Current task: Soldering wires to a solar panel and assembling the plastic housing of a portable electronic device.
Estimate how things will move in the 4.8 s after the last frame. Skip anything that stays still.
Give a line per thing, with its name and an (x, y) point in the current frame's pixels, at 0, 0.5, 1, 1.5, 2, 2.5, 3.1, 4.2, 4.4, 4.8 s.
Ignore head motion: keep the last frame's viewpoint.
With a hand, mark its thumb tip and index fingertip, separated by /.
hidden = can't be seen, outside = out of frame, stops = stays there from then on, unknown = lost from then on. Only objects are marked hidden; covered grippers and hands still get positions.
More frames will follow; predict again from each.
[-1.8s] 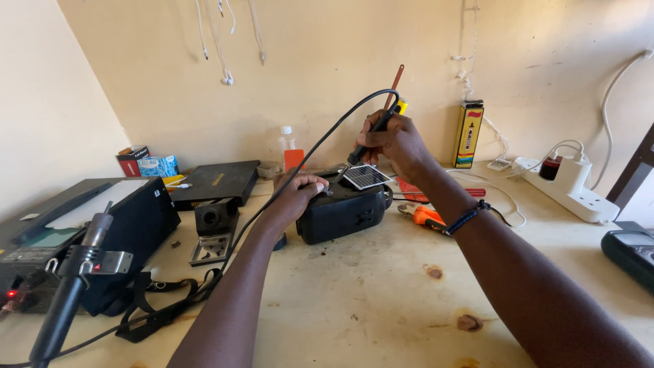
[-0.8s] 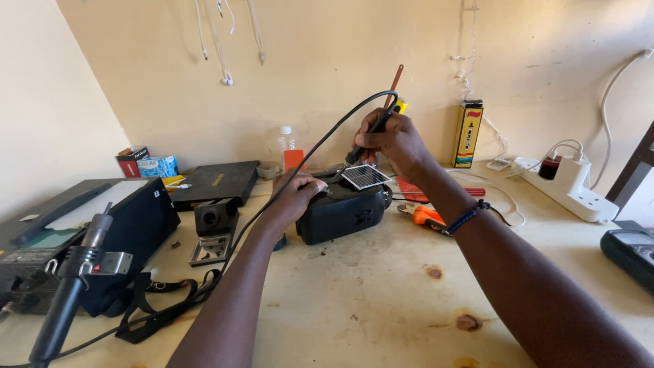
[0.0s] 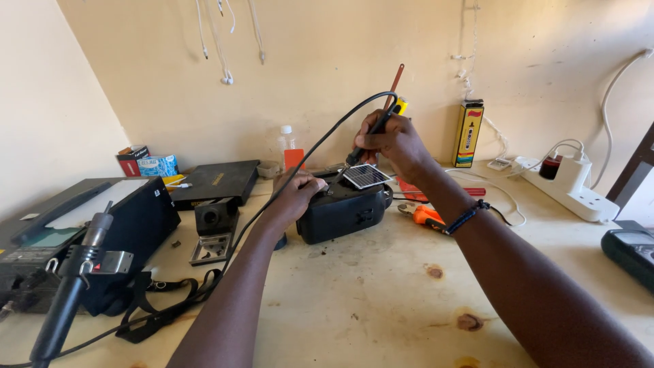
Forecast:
left hand: (324, 179)/(326, 181) (322, 180)/(326, 183) (321, 178)/(325, 183) (319, 176)/(322, 177) (308, 164)/(311, 164) (288, 162)/(290, 156) (274, 159)/(274, 157) (283, 166)/(277, 165) stops

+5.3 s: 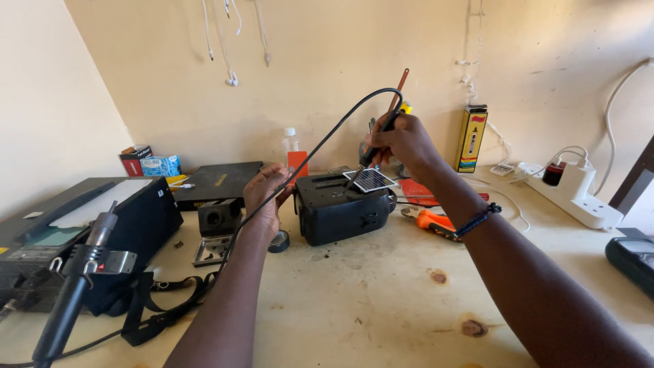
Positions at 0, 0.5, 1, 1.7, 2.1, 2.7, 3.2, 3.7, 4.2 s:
left hand: (289, 170)/(284, 167) (320, 176)/(312, 163) (320, 179)/(321, 171) stops

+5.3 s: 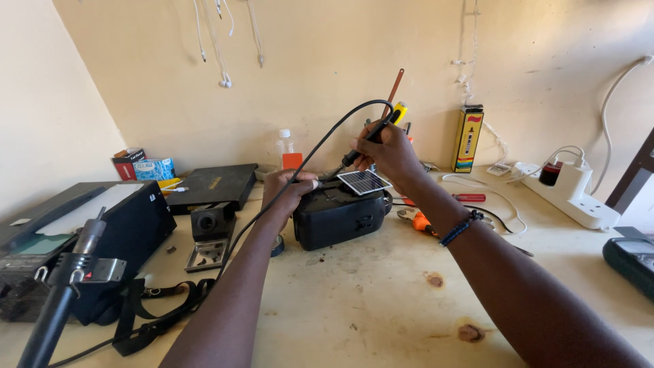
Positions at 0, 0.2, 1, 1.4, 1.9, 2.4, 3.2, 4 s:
left hand: (317, 182)/(316, 173) (316, 183)/(315, 172) (316, 184)/(314, 173) (317, 183)/(315, 172) (316, 184)/(315, 172) (314, 179)/(314, 170) (297, 165)/(290, 158) (261, 184)/(265, 177)

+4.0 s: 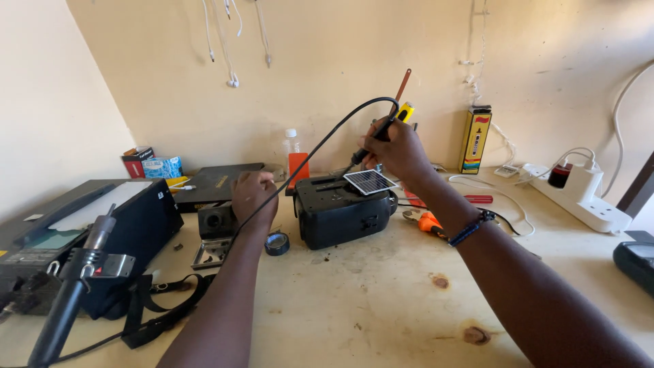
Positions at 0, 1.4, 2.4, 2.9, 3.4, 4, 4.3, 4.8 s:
left hand: (267, 183)/(270, 176) (295, 177)/(299, 186) (302, 180)/(302, 176) stops

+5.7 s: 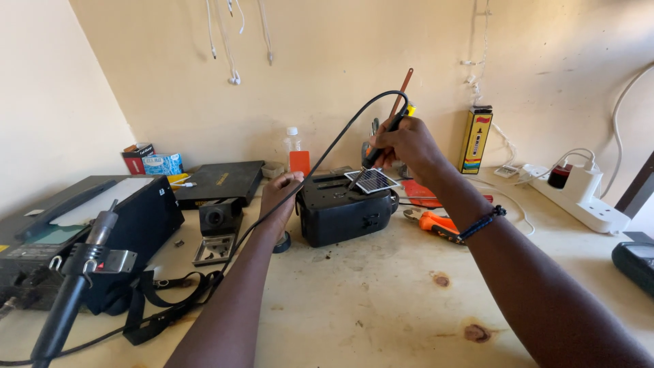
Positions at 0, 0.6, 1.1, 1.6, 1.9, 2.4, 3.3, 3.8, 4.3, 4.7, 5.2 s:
left hand: (302, 177)/(304, 172) (302, 177)/(306, 178) (303, 177)/(305, 173) (304, 176)/(303, 171) (307, 176)/(307, 172) (304, 176)/(307, 177) (312, 172)/(309, 176) (222, 156)/(240, 165) (233, 148)/(239, 170) (228, 149)/(236, 170) (247, 154)/(249, 158)
right hand: (371, 139)/(374, 139) (369, 138)/(371, 138) (363, 142)/(366, 142) (365, 142)/(366, 139) (358, 144)/(361, 142) (368, 140)/(367, 137) (362, 138)/(366, 136) (367, 134)/(370, 134) (366, 140)/(367, 139) stops

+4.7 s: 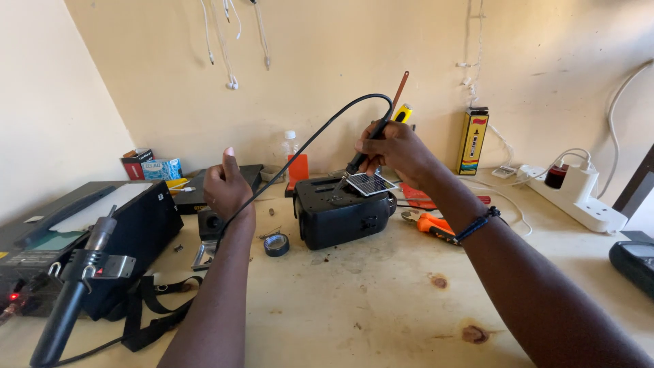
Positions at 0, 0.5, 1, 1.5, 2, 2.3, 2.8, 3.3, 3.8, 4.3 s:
left hand: (225, 153)/(233, 174) (244, 158)/(246, 162) (263, 170)/(267, 168) (287, 176)/(288, 181) (292, 177)/(295, 178) stops

